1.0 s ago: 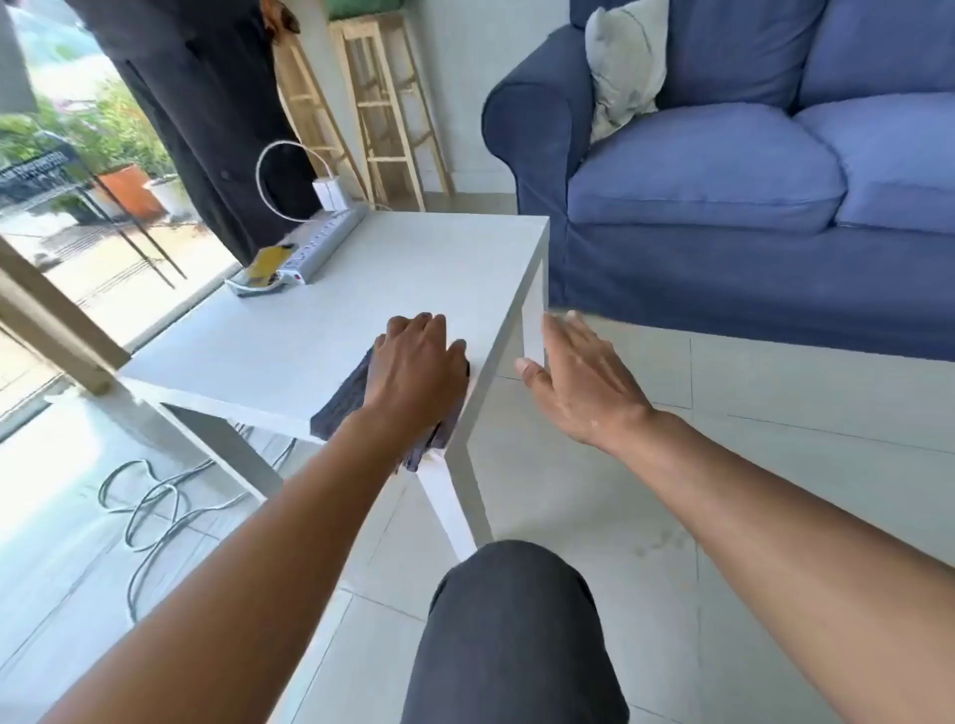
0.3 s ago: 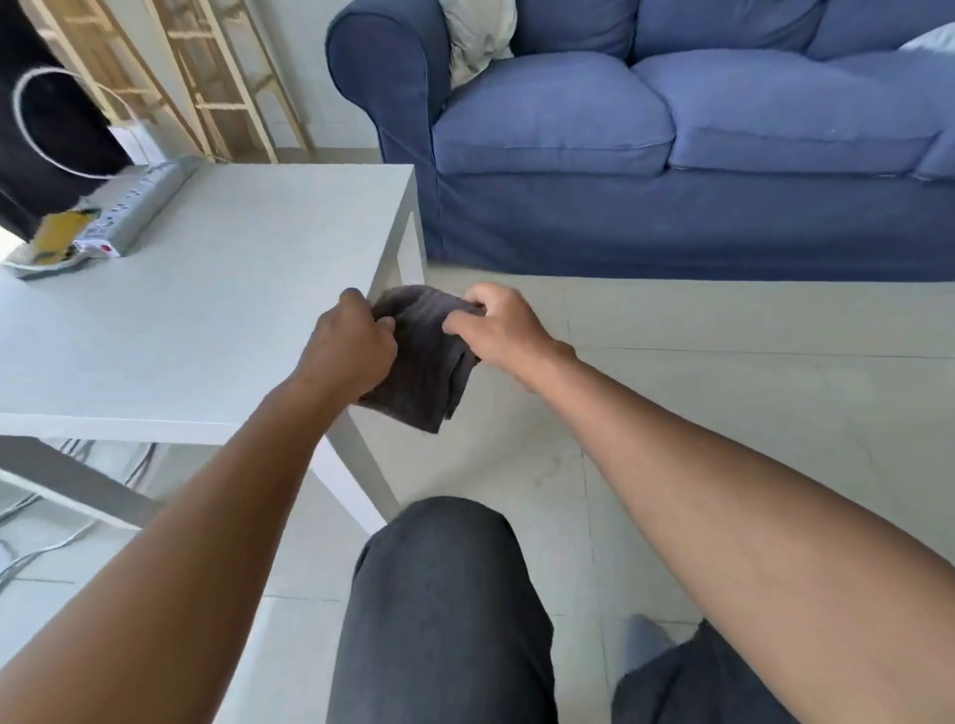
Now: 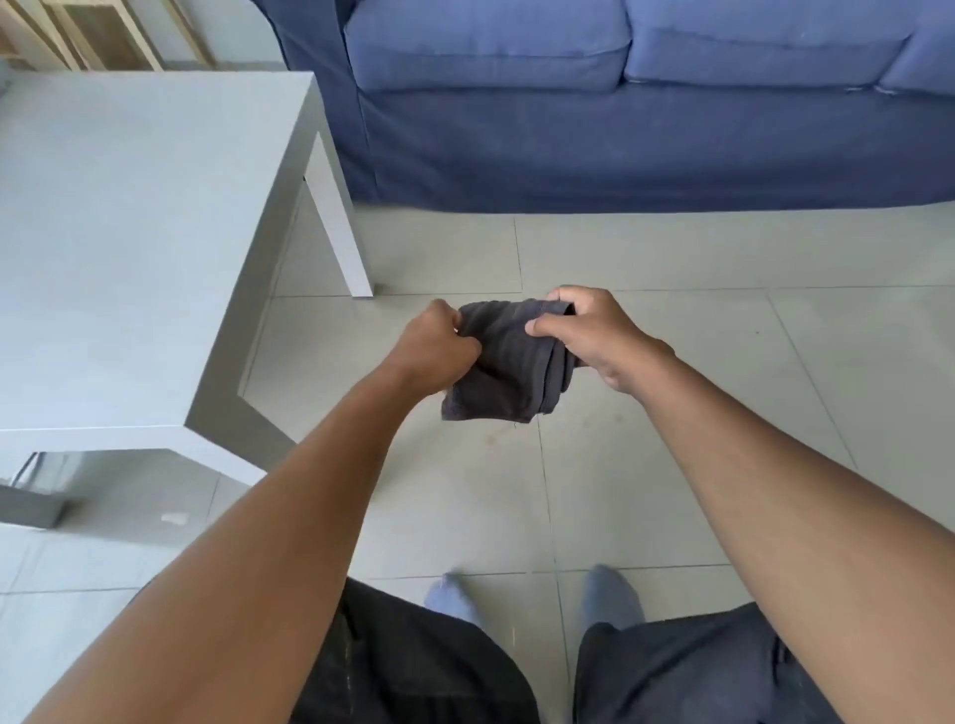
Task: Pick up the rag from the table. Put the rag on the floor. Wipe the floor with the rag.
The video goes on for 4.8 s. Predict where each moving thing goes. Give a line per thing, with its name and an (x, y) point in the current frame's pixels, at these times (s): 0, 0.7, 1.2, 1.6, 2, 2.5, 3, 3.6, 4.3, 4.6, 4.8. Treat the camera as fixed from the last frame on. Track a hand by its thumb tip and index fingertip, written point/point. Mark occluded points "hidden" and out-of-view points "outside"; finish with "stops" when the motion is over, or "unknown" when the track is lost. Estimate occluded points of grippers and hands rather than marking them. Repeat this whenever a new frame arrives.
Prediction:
dark gray rag: (507, 360) (504, 449) (520, 419) (611, 422) (571, 453) (550, 387) (634, 392) (638, 404) (580, 424) (529, 385) (517, 418)
left hand: (467, 350)/(460, 339) (454, 444)/(446, 411) (464, 430)/(457, 398) (481, 428)/(470, 395) (483, 426)/(469, 393) (485, 425)/(473, 393) (476, 427)/(473, 393) (465, 439)/(443, 399) (452, 453)/(434, 399) stops
right hand: (528, 328)/(533, 325) (486, 468)/(486, 437) (503, 452)/(506, 423) (591, 433)/(605, 416) (566, 478)/(562, 452) (530, 421)/(531, 398) (601, 389)/(619, 373) (613, 418)/(625, 401) (565, 445)/(563, 420) (502, 408)/(504, 384) (492, 447)/(490, 419)

